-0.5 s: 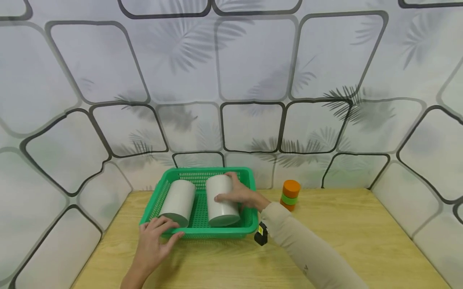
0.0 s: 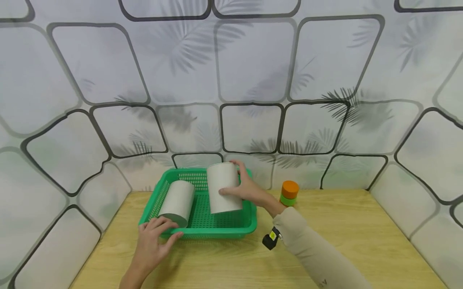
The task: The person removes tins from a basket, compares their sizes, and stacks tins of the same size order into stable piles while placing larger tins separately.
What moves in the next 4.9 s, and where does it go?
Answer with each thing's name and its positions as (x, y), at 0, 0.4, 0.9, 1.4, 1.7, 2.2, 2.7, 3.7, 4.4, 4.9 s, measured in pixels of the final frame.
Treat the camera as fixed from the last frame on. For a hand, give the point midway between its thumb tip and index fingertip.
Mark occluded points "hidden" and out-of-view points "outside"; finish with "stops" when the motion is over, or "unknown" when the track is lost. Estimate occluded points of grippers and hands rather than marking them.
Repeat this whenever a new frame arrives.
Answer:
white cylindrical tin: (224, 188) (241, 185) (268, 192) (305, 191) (327, 189) (330, 197) (326, 202) (320, 192) stops
right hand: (227, 174) (246, 171) (277, 181) (316, 183) (335, 183) (332, 190) (327, 194) (329, 193) (332, 190) (312, 191)

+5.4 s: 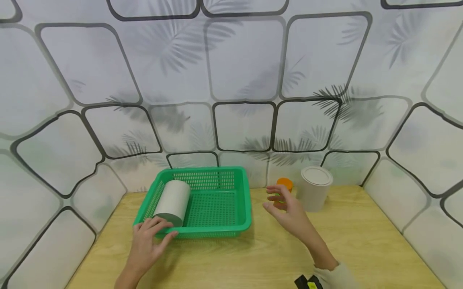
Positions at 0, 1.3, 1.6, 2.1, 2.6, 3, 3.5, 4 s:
white cylindrical tin: (172, 203) (172, 203) (172, 203) (171, 203) (171, 203) (173, 201) (179, 189) (203, 182)
right hand: (264, 196) (187, 184) (182, 185) (173, 189) (175, 188) (177, 187) (184, 174) (208, 167)

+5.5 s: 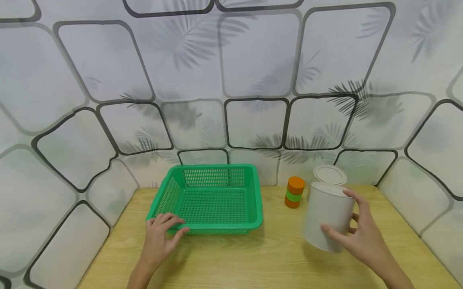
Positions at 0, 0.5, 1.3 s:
white cylindrical tin: (328, 217) (344, 227) (344, 218)
right hand: (334, 208) (346, 220) (349, 222)

